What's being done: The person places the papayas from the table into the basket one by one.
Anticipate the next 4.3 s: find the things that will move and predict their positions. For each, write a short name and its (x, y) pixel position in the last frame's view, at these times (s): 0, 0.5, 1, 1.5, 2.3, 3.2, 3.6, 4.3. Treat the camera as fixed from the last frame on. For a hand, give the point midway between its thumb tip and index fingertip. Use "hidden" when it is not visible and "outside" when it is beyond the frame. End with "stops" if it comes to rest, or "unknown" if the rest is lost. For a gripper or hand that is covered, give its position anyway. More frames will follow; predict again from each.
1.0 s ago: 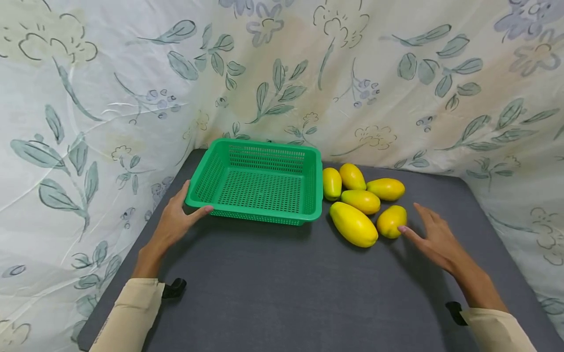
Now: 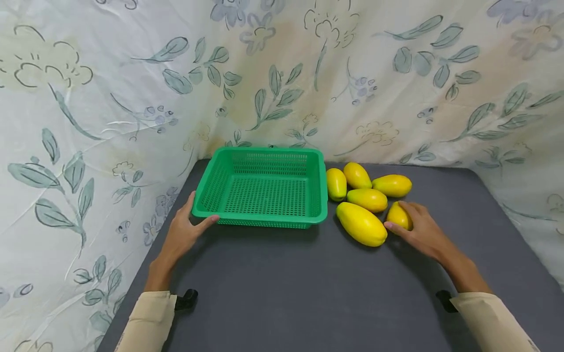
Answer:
small yellow papaya: (399, 217) (399, 217) (398, 216) (404, 212) (372, 194) (317, 189) (303, 189) (291, 192)
right hand: (395, 212) (394, 213) (398, 212) (407, 204) (375, 185) (319, 182) (303, 182) (294, 181)

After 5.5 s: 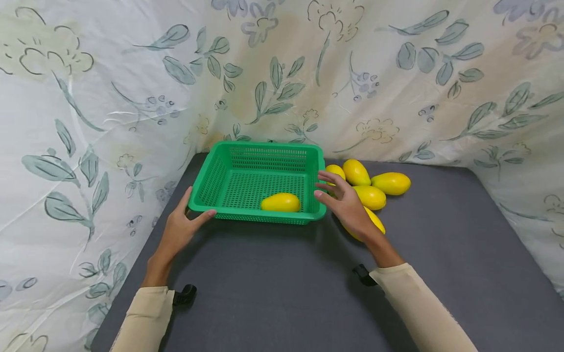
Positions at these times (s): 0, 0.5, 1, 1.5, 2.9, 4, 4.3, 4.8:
large yellow papaya: (362, 221) (362, 221) (362, 221) (362, 221) (358, 223) (358, 221) (360, 217) (355, 208)
right hand: (319, 182) (337, 182) (354, 186) (367, 197) (364, 216) (366, 213) (367, 208) (364, 200)

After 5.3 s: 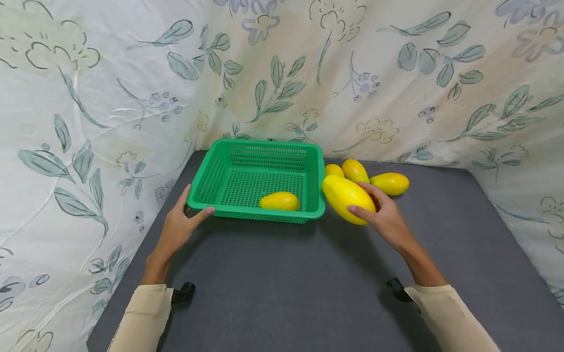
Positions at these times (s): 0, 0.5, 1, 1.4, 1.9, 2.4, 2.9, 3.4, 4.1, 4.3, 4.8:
large yellow papaya: (348, 199) (333, 192) (313, 188) (300, 186) (294, 191) (265, 182) stops
right hand: (355, 194) (340, 185) (320, 182) (307, 180) (304, 178) (314, 181) (329, 182) (352, 182) (373, 181) (375, 183) (373, 189)

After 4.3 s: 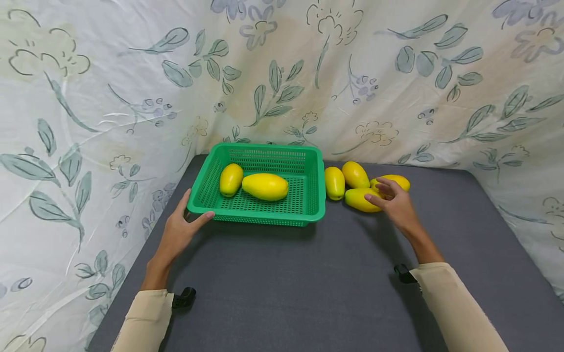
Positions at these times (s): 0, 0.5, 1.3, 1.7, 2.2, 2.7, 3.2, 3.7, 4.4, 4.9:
greenish-yellow papaya: (364, 199) (364, 199) (364, 202) (365, 201) (364, 190) (350, 187) (334, 188) (319, 190) (306, 193) (283, 204)
right hand: (375, 185) (373, 191) (367, 196) (370, 196) (367, 185) (355, 181) (340, 181) (324, 185) (311, 188) (313, 190)

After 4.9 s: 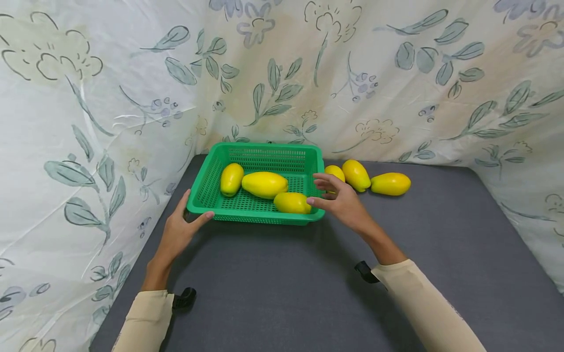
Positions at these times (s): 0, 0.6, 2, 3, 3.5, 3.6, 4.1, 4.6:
small yellow papaya: (391, 184) (391, 184) (392, 184) (393, 193) (395, 198) (395, 196) (385, 189) (367, 183)
right hand: (313, 187) (327, 184) (396, 171) (389, 184) (392, 184) (392, 182) (381, 172) (363, 165)

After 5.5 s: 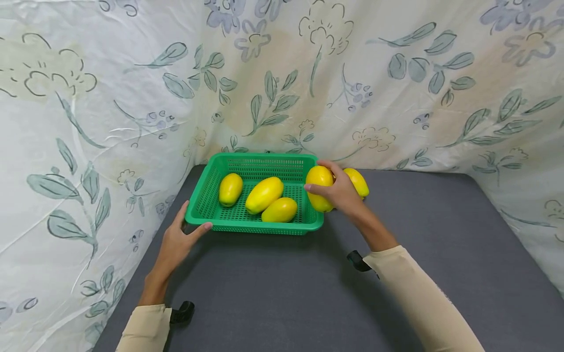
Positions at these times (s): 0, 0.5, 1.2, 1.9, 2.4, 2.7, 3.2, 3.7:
small yellow papaya: (320, 189) (290, 196) stops

